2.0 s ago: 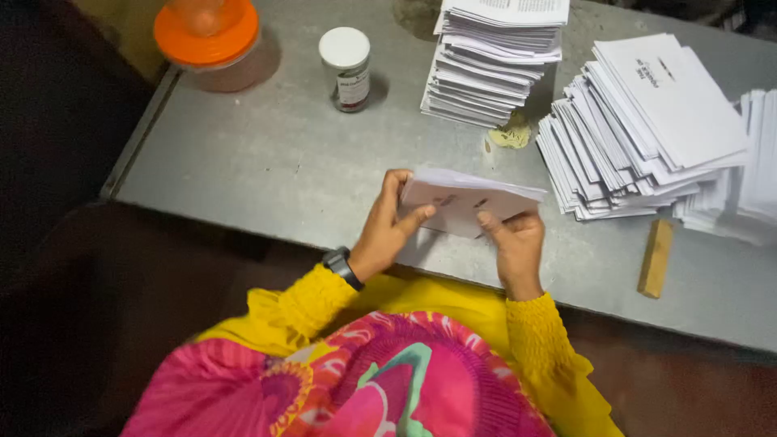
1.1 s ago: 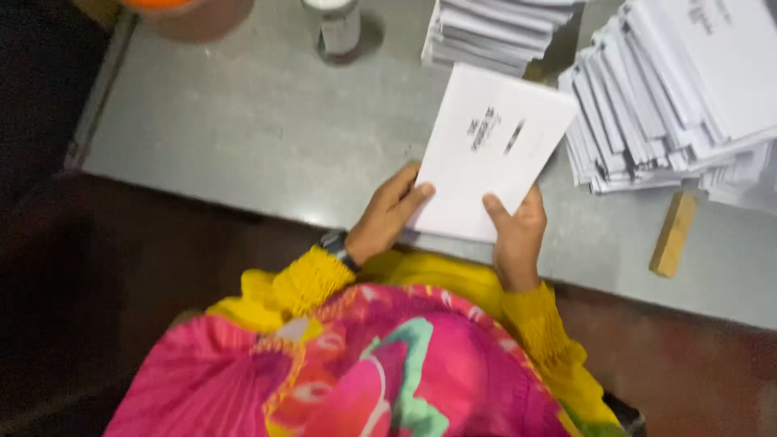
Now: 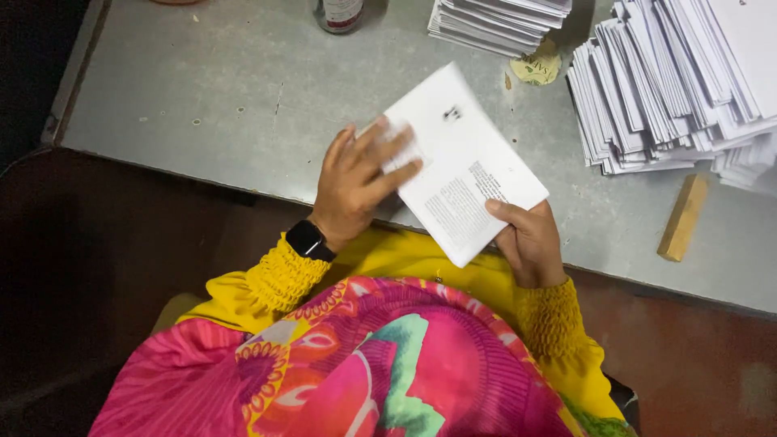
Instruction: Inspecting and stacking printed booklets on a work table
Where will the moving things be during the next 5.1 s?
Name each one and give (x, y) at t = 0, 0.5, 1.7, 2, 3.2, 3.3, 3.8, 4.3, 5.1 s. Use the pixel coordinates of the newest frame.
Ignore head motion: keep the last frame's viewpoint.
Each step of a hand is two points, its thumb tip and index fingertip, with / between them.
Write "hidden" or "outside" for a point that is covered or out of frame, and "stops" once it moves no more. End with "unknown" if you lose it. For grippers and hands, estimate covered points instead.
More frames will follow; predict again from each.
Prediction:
bundle of folded white printed booklet sheets: (456, 165) (452, 150) (466, 160) (482, 151) (491, 153) (492, 152) (470, 152) (470, 186) (495, 166)
left hand: (398, 176)/(419, 167) (408, 176)/(415, 155) (446, 206)/(444, 166) (400, 176)/(404, 141) (399, 176)/(404, 139) (400, 176)/(407, 139) (445, 205)/(454, 159) (441, 208)/(456, 214) (472, 244)/(485, 175)
right hand: (486, 206)/(492, 161) (464, 207)/(487, 172) (473, 210)/(486, 180) (561, 197)/(583, 171) (581, 199)/(634, 173) (576, 199)/(632, 174) (465, 221)/(503, 182) (614, 200)/(525, 163) (469, 219)/(489, 185)

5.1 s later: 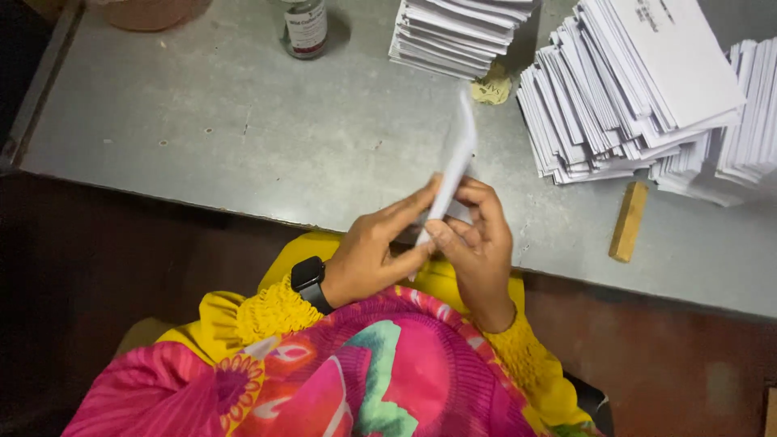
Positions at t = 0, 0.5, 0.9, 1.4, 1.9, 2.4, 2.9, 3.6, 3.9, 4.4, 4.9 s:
left hand: (434, 246)/(442, 181) (441, 241)/(447, 187) (386, 199)/(406, 176) (371, 197)/(390, 176) (382, 198)/(404, 177) (440, 239)/(443, 180) (371, 190)/(382, 164) (375, 191)/(392, 166) (440, 246)/(450, 187) (443, 241)/(437, 180) (363, 188)/(371, 155)
right hand: (430, 222)/(448, 191) (440, 228)/(458, 196) (485, 203)/(493, 181) (526, 200)/(537, 180) (506, 209)/(537, 166) (439, 223)/(455, 189) (513, 203)/(548, 174) (519, 200)/(576, 155) (441, 224)/(466, 184) (460, 218)/(459, 190) (521, 204)/(594, 158)

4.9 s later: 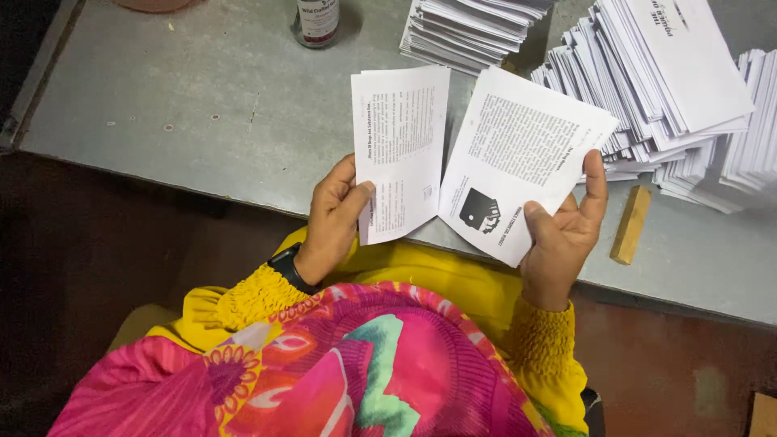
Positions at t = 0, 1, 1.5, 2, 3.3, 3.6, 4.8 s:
left hand: (368, 183)/(376, 149) (455, 242)/(447, 167) (373, 182)/(371, 144) (365, 178)/(363, 143) (454, 230)/(452, 171) (410, 200)/(416, 163) (398, 182)/(394, 167)
right hand: (526, 201)/(599, 157) (462, 209)/(469, 181) (522, 202)/(576, 165) (524, 204)/(579, 168) (468, 230)/(511, 177) (463, 220)/(501, 167) (450, 180)/(476, 162)

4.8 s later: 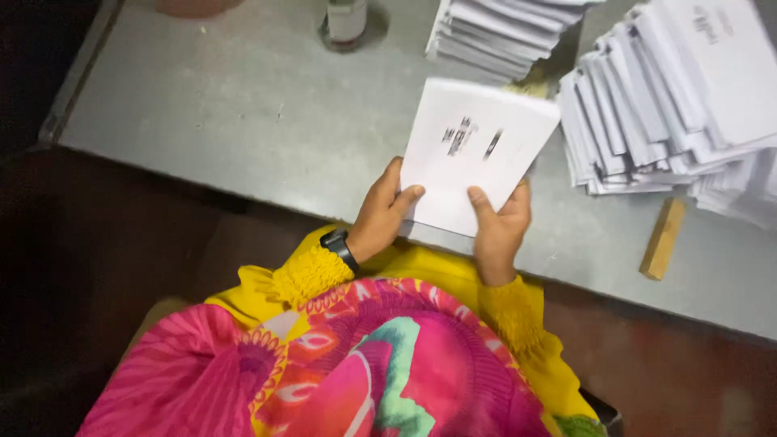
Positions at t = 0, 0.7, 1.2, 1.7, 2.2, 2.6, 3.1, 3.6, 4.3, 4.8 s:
bundle of folded white printed booklet sheets: (474, 154) (457, 159) (445, 171) (448, 174) (457, 171) (457, 172) (462, 170) (462, 171) (480, 168) (481, 176)
left hand: (419, 186)/(416, 171) (412, 198)/(423, 178) (429, 212)/(434, 182) (428, 220)/(434, 184) (421, 221)/(431, 182) (430, 225)/(435, 183) (448, 232)/(443, 182) (446, 234)/(441, 183) (463, 250)/(464, 201) (429, 180)/(409, 138)
right hand: (472, 185)/(501, 168) (461, 188)/(528, 160) (437, 202)/(448, 186) (445, 212)/(454, 184) (436, 213)/(453, 186) (455, 214)/(467, 185) (457, 210)/(464, 187) (450, 213)/(462, 197) (461, 218)/(483, 202) (529, 213)/(561, 202)

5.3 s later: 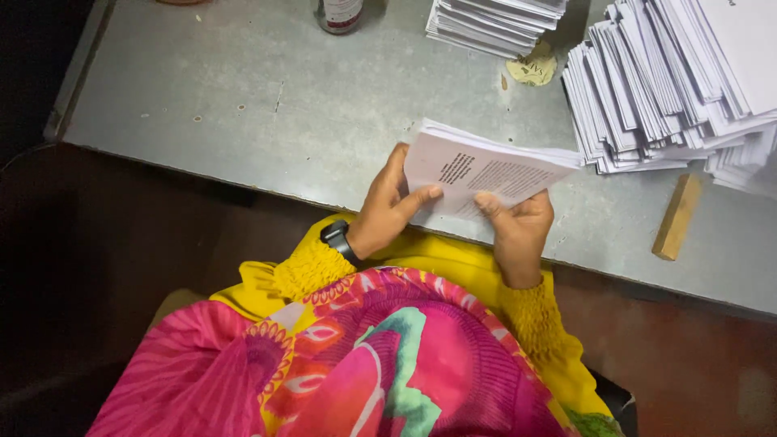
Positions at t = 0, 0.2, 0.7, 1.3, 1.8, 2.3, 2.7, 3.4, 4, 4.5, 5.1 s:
bundle of folded white printed booklet sheets: (484, 172) (482, 177) (417, 189) (442, 156) (447, 156) (444, 156) (443, 156) (444, 157) (442, 154) (434, 166) (439, 163)
left hand: (438, 190)/(428, 160) (434, 183)/(424, 164) (420, 170)/(422, 167) (402, 198)/(416, 195) (417, 201)/(429, 199) (436, 218)/(429, 200) (433, 222)/(427, 203) (430, 220)/(422, 215) (379, 169)/(372, 174) (380, 216)/(396, 198) (395, 208)/(418, 205)
right hand: (479, 194)/(511, 172) (478, 194)/(508, 174) (481, 228)/(527, 148) (519, 236)/(539, 239) (491, 262)/(504, 247) (453, 220)/(485, 209) (451, 215)/(484, 207) (462, 213)/(486, 206) (524, 198)/(522, 208) (593, 408)/(567, 403) (475, 224)/(524, 174)

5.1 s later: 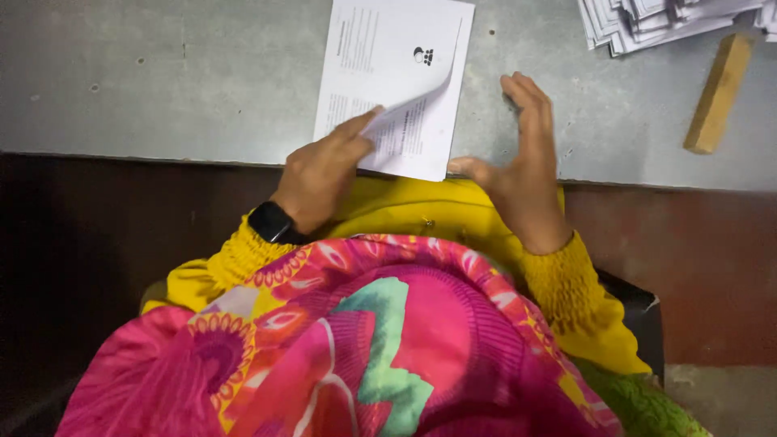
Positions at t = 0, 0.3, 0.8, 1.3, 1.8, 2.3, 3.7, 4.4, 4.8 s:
bundle of folded white printed booklet sheets: (392, 87) (391, 81) (395, 79) (389, 96) (379, 87) (368, 77) (375, 55) (364, 72) (357, 73)
left hand: (350, 156)/(375, 149) (396, 177)/(386, 139) (358, 132)/(351, 130) (327, 157)/(335, 151) (325, 158)/(322, 162) (372, 168)/(372, 139) (310, 90)/(321, 74) (339, 133)/(353, 117) (368, 155)/(347, 112)
right hand: (446, 162)/(502, 81) (416, 159)/(496, 73) (481, 132)/(526, 80) (599, 400)/(477, 338) (458, 151)/(496, 123) (416, 160)/(455, 139) (549, 352)/(530, 306) (436, 157)/(456, 149) (427, 151)/(446, 147)

